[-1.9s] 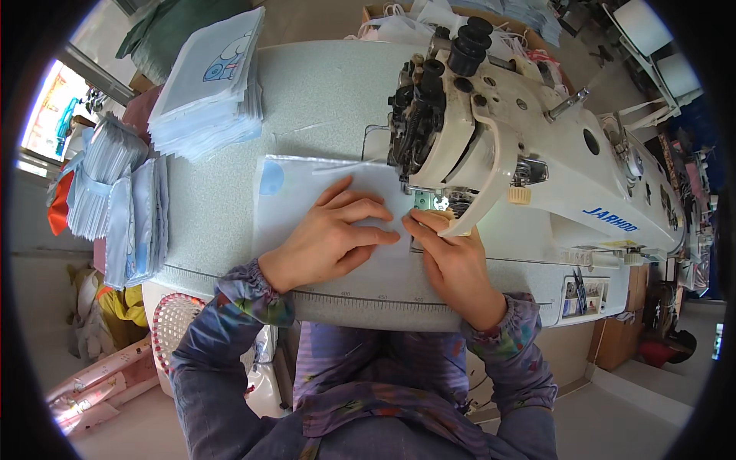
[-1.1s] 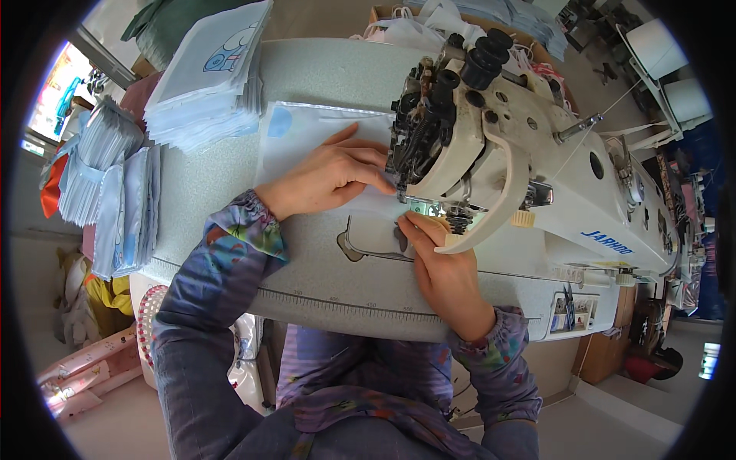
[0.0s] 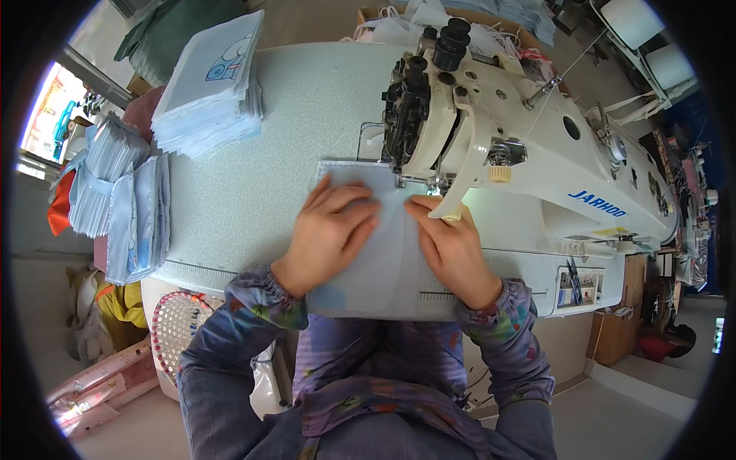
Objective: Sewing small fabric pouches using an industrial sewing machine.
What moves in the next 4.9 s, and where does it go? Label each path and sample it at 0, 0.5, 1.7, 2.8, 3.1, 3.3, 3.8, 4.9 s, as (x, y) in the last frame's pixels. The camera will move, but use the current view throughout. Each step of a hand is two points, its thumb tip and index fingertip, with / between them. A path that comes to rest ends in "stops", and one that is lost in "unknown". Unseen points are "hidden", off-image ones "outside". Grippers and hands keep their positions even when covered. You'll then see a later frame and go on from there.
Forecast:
light blue pouch with dot print: (366, 239) (364, 232) (344, 162) (327, 150) (333, 141) (326, 137) (112, 215) (123, 221)
pale fabric offcut strip: hidden hidden (346, 83) (346, 83) (346, 83) (346, 83) (346, 83) (536, 47)
left hand: (364, 231)/(371, 202) (317, 284)/(353, 270) (349, 218)/(375, 212) (369, 194)/(387, 182) (323, 162)/(329, 144) (268, 159)/(267, 137) (117, 264)/(109, 255) (329, 101)/(345, 88)
right hand: (426, 229)/(410, 205) (397, 248)/(403, 209) (400, 244)/(401, 206) (431, 229)/(410, 202) (439, 227)/(421, 203) (427, 219)/(412, 200) (431, 219)/(419, 198) (505, 169)/(501, 148)

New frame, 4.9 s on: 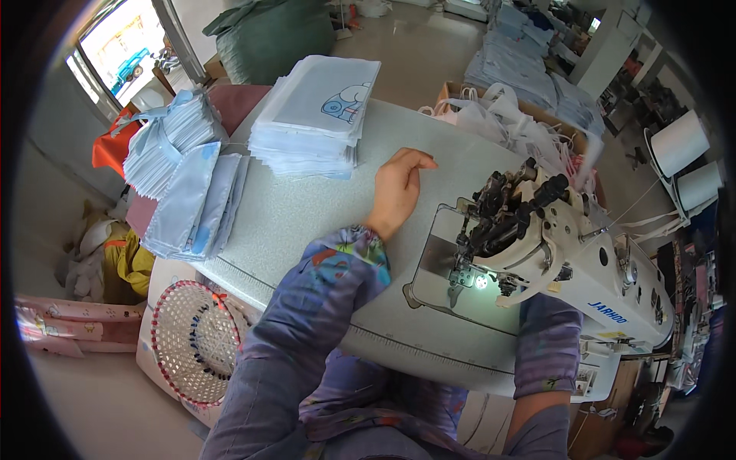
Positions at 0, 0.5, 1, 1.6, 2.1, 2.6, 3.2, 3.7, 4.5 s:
light blue pouch with cartoon print: (322, 94) (320, 93) (331, 95) (322, 87) (383, 313) (380, 319) (375, 322) (395, 318) (396, 306)
left hand: (415, 171)/(432, 165) (318, 134)/(331, 101) (319, 127)/(318, 120) (307, 116)/(310, 99) (377, 378)/(398, 352) (415, 268)/(411, 254) (413, 267)/(405, 260) (437, 304)/(450, 276) (414, 342)/(422, 331)
right hand: (535, 267)/(536, 248) (523, 315)/(532, 292) (495, 346)/(506, 321) (478, 354)/(483, 335) (418, 356)/(426, 323) (413, 358)/(425, 327) (406, 357)/(420, 329) (421, 355)/(437, 328) (410, 385)/(435, 348)

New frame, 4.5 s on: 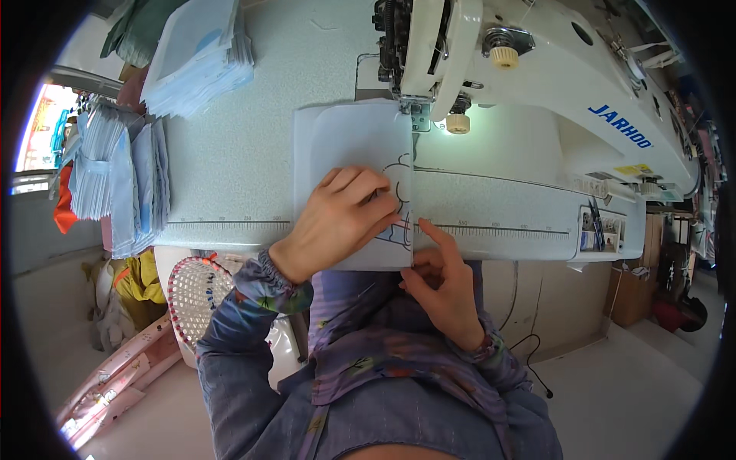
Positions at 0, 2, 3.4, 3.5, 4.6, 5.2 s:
light blue pouch with cartoon print: (353, 186) (346, 74) (333, 154) (333, 153) (330, 93) (366, 185)
left hand: (389, 221)/(390, 204) (367, 135)/(390, 119) (366, 173)/(390, 159) (365, 174)/(390, 163) (353, 112)/(391, 109) (400, 190)/(402, 141)
right hand: (405, 273)/(420, 220) (417, 171)/(410, 139) (439, 169)/(411, 143) (440, 168)/(412, 143) (438, 162)/(411, 135) (439, 162)/(413, 134)

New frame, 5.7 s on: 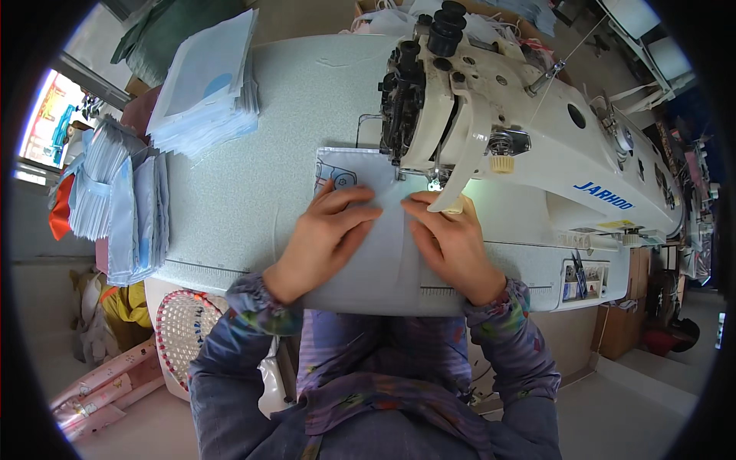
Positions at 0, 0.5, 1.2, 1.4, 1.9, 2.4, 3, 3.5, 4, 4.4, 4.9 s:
light blue pouch with cartoon print: (362, 230) (364, 225) (358, 199) (361, 200) (361, 192) (357, 161) (330, 186) (331, 182) (332, 172) stops
left hand: (363, 235)/(373, 209) (311, 270)/(349, 253) (312, 219)/(342, 183) (328, 249)/(360, 233) (332, 250)/(354, 246) (337, 212)/(363, 210) (366, 227)/(393, 211) (359, 227)/(388, 215) (358, 216)/(388, 203) (359, 216)/(389, 202) (364, 222)/(392, 208)
right hand: (416, 229)/(407, 202) (400, 242)/(405, 204) (408, 231)/(407, 195) (412, 229)/(411, 196) (403, 230)/(407, 193) (402, 229)/(401, 196) (413, 221)/(405, 190) (422, 223)/(403, 199) (418, 213)/(417, 199) (410, 204)/(417, 202) (413, 196)/(415, 194)

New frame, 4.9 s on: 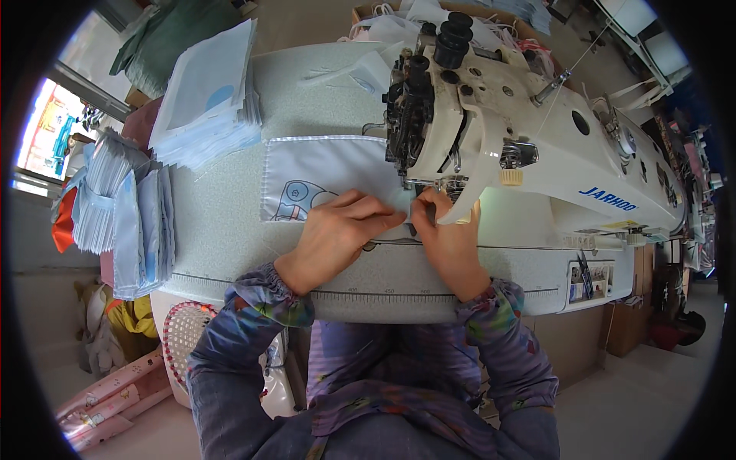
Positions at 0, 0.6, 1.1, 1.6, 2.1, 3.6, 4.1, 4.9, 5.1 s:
light blue pouch with cartoon print: (333, 181) (334, 164) (336, 145) (169, 176) (138, 227) hidden hidden hidden hidden
stack of sewn light blue pouches: (144, 232) (144, 232) (144, 232) (144, 232) (144, 232) (253, 238) (267, 246) stops
left hand: (371, 231)/(398, 217) (372, 216)/(395, 202) (297, 157)/(306, 140) (160, 250)/(145, 233) (143, 265)/(134, 283) (244, 295)/(176, 225) (248, 276)/(234, 244) stops
right hand: (418, 203)/(420, 201) (436, 225)/(413, 202) (440, 218)/(426, 199) (444, 209)/(434, 199) (392, 243)/(383, 217) (306, 274)/(326, 152) (350, 287)/(364, 247) (340, 277)/(352, 232) (338, 268)/(344, 201)

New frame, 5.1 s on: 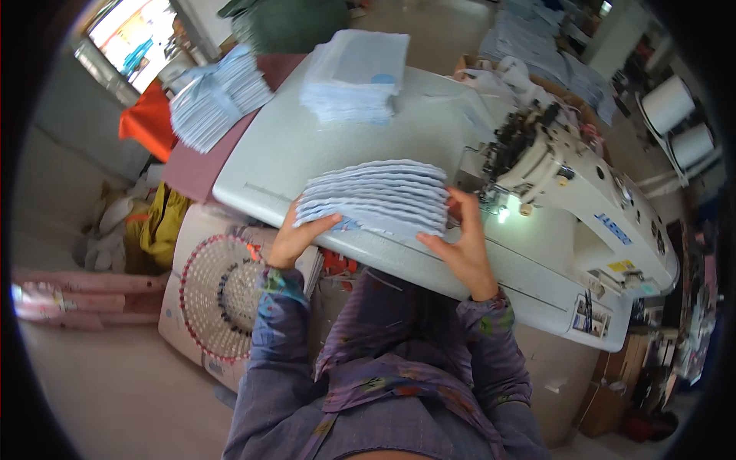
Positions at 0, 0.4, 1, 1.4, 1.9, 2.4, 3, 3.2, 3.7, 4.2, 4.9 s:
stack of sewn light blue pouches: (373, 199) (256, 198) (265, 287) (278, 283) (255, 280) stops
light blue fabric piece with dot print: (366, 60) (366, 60) (366, 60) (366, 60) (366, 60) (377, 59) (423, 228) (420, 241) stops
left hand: (340, 219)/(336, 191) (251, 241)/(248, 226) (265, 299)/(271, 298) (296, 308)/(280, 299) (305, 146)/(300, 121) (366, 89)/(369, 79) (414, 289)/(423, 276) (430, 275)/(428, 259) (436, 202)/(428, 193) (435, 199)/(426, 192) (451, 231)/(459, 210)
right hand: (421, 236)/(447, 190) (464, 240)/(477, 205) (452, 244)/(462, 212) (455, 246)/(464, 212) (431, 258)/(448, 225) (447, 304)/(460, 277) (459, 264)/(461, 242) (448, 272)/(457, 245) (444, 275)/(455, 249) (433, 281)/(446, 250) (434, 285)/(449, 256)

